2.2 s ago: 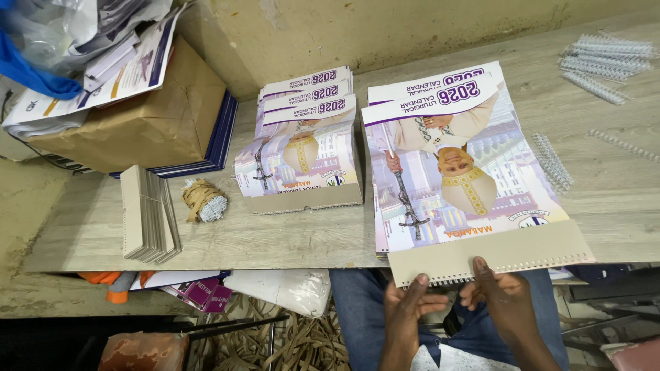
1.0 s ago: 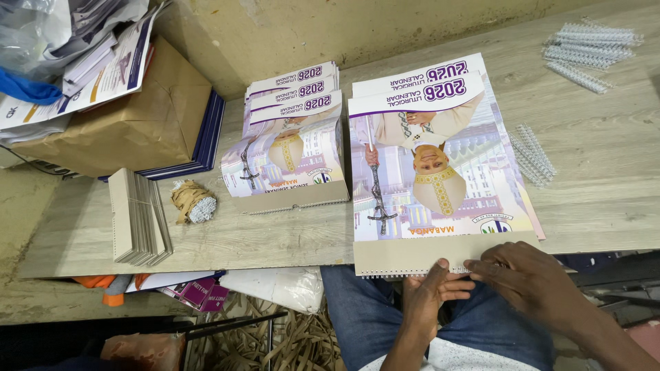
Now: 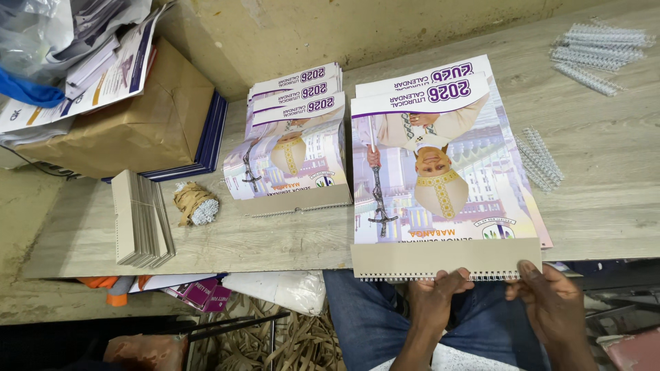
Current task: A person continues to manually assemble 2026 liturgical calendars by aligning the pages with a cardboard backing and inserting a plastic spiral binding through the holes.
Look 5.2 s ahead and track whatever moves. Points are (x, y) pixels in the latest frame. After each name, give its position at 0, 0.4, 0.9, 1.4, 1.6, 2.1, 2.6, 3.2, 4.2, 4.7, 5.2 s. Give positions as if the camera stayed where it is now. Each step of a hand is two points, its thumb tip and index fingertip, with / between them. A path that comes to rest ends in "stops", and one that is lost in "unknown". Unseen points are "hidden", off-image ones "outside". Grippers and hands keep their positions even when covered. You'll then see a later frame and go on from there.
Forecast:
2026 calendar with cardboard strip: (437, 181) (435, 182) (426, 197) (279, 30) (264, 112) (282, 160) (285, 155) stops
white spiral binding: (493, 276) (493, 276) (463, 285) (308, 60) (291, 185) (310, 213) hidden hidden hidden hidden hidden
left hand: (465, 277)/(464, 283) (464, 272)/(463, 276) (348, 251)/(343, 253) (193, 101)/(200, 112) (216, 185)/(221, 197) (255, 215)/(264, 225) (422, 259)/(411, 243) (467, 250)/(452, 248) (469, 247)/(453, 240) (467, 240)/(452, 236) (447, 226)/(442, 232)
right hand: (521, 272)/(520, 280) (529, 256)/(502, 276) (479, 273)/(459, 314) (304, 51)/(308, 107) (309, 178)/(292, 202) (322, 206)/(315, 219) (366, 338)/(363, 351) (474, 307)/(457, 299) (508, 247)/(501, 224) (502, 238)/(501, 228) (565, 223)/(566, 205)

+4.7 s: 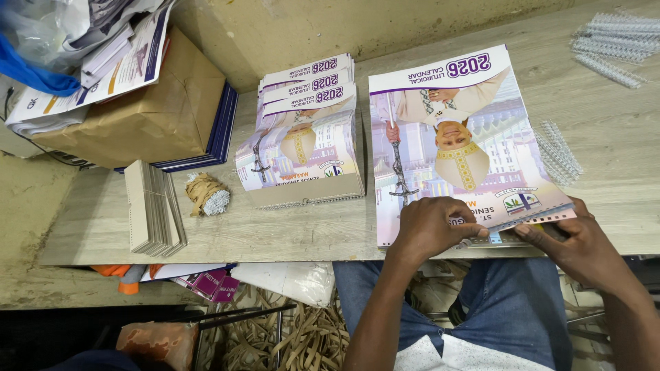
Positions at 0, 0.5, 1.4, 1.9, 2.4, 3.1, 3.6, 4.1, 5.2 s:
2026 liturgical calendar pages: (456, 142) (455, 141) (467, 181) (459, 186) (460, 183) (454, 178) stops
punched cardboard strip: hidden hidden hidden hidden (558, 191) (478, 266) (486, 269) (485, 268) (494, 265)
white spiral binding: hidden hidden hidden hidden hidden hidden (559, 151) (581, 109) (429, 287)
left hand: (490, 237)/(474, 234) (470, 223)/(464, 229) (399, 275)/(408, 277) (392, 280)/(398, 275) (399, 275)/(403, 272) (387, 286)/(395, 281) (389, 287)/(395, 285) (388, 287)/(395, 286) (396, 285)/(404, 291)
right hand: (524, 237)/(522, 226) (594, 224)/(596, 205) (559, 267)/(540, 302) unknown

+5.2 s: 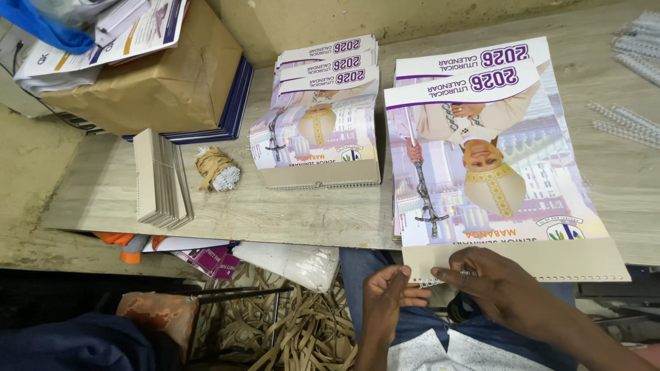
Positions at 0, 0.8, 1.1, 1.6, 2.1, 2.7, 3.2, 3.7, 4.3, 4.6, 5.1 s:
punched cardboard strip: (514, 262) (515, 261) (515, 261) (514, 255) (517, 256) (511, 253) (480, 258) (471, 259) (479, 256) stops
white spiral binding: (445, 278) (440, 283) (435, 284) (461, 280) (463, 277) (455, 275) (429, 276) (418, 275) (423, 273) stops
white spiral binding: hidden hidden hidden hidden hidden hidden (580, 155) outside (609, 167) (521, 271) (528, 273)
left hand: (409, 274)/(416, 281) (411, 271)/(418, 273) (411, 271)/(418, 277) (425, 279)/(422, 275) (432, 277)/(427, 285) (434, 275)/(416, 259) (418, 271)/(404, 291) (409, 268)/(405, 284) (428, 270)/(420, 282) (481, 266)/(489, 283) (499, 279)/(493, 286)
right hand: (469, 294)/(434, 279) (472, 297)/(439, 298) (471, 303)/(436, 295) (428, 341)/(468, 351) (458, 279)/(447, 302) (489, 266)/(481, 303) (586, 172)/(588, 175) (658, 145)/(659, 150) (608, 181)/(622, 176) (553, 296)/(505, 277) (513, 300)/(505, 273)

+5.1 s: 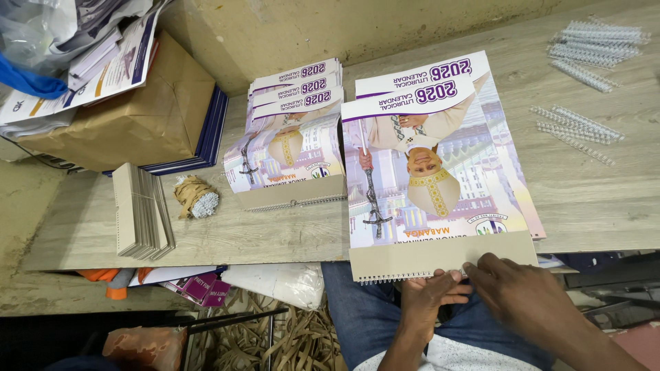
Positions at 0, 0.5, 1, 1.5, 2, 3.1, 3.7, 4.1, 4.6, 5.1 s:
2026 liturgical calendar pages: (428, 175) (429, 173) (426, 173) (425, 189) (298, 167) (289, 152) stops
punched cardboard strip: (442, 256) (443, 255) (441, 253) (430, 256) (297, 231) (297, 197) stops
white spiral binding: (394, 278) (396, 276) (393, 275) (384, 264) (259, 245) hidden hidden hidden hidden hidden
white spiral binding: (490, 270) (495, 266) (487, 267) (478, 285) (335, 244) hidden hidden hidden hidden hidden
left hand: (462, 279)/(460, 286) (461, 274)/(445, 291) (459, 272)/(449, 286) (378, 251)/(379, 285) (242, 231)/(256, 251) (451, 250)/(433, 221) (456, 223)/(454, 225) (452, 220)/(455, 226) (435, 228)/(456, 219) (463, 229)/(464, 231)
right hand: (479, 297)/(470, 273) (483, 266)/(474, 287) (519, 254)/(514, 267) (493, 280)/(488, 312) (348, 243)/(342, 249) (342, 326)/(332, 326) (483, 295)/(467, 292) (508, 250)/(515, 235) (512, 241)/(507, 232) (496, 197)/(507, 192)

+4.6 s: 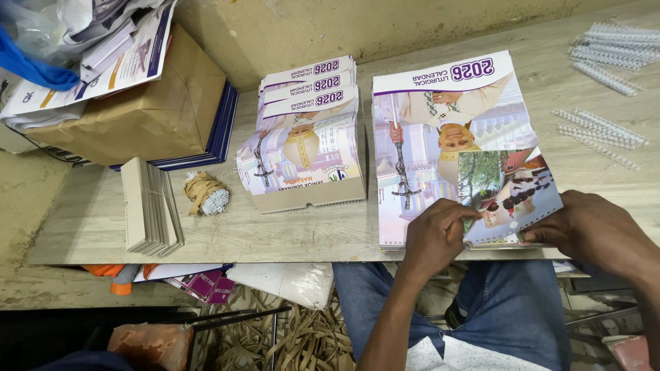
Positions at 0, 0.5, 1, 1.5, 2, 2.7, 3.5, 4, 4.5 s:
2026 liturgical calendar pages: (459, 147) (459, 147) (460, 147) (459, 149) (457, 150) (470, 162) (469, 179) stops
left hand: (455, 230)/(478, 221) (485, 231)/(485, 233) (491, 238)/(484, 241) (488, 237)/(483, 239) (469, 229)/(467, 232) (381, 272)/(423, 275) (410, 271)/(418, 274) (405, 270)/(412, 265) (407, 267)/(416, 271)
right hand: (532, 245)/(526, 235) (522, 200)/(534, 195) (506, 234)/(511, 241) (508, 245)/(502, 246) (578, 224)/(622, 194) (540, 236)/(560, 267) unknown

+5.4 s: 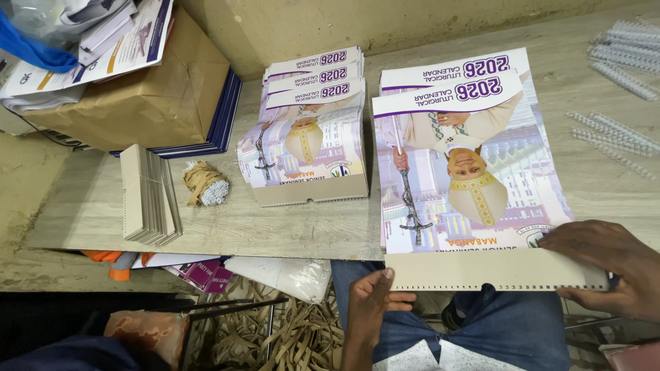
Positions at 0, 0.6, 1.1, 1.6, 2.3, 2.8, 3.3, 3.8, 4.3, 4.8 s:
punched cardboard strip: (493, 270) (492, 269) (492, 268) (492, 270) (496, 270) (497, 270) (490, 260) (491, 256) (490, 260) (485, 259)
white spiral binding: (610, 153) (579, 143) (611, 133) (624, 112) (419, 294) (418, 292) (439, 283) stops
white spiral binding: hidden hidden hidden hidden hidden hidden (598, 169) (598, 169) (613, 159) (639, 157)
left hand: (393, 277)/(403, 280) (395, 276)/(400, 286) (395, 274)/(402, 283) (396, 276)/(398, 289) (399, 277)/(407, 282) (412, 294)/(411, 277) (405, 283)/(405, 275) (410, 278)/(406, 275) (418, 274)/(416, 286) (414, 270)/(423, 288)
right hand: (562, 299)/(542, 251) (609, 159)/(600, 162) (600, 160)/(612, 134) (636, 98)/(616, 93) (426, 309)/(412, 296) (423, 309)/(434, 299) (440, 284)/(427, 296) (473, 264)/(462, 295) (600, 188)/(615, 173) (647, 154)/(645, 145)

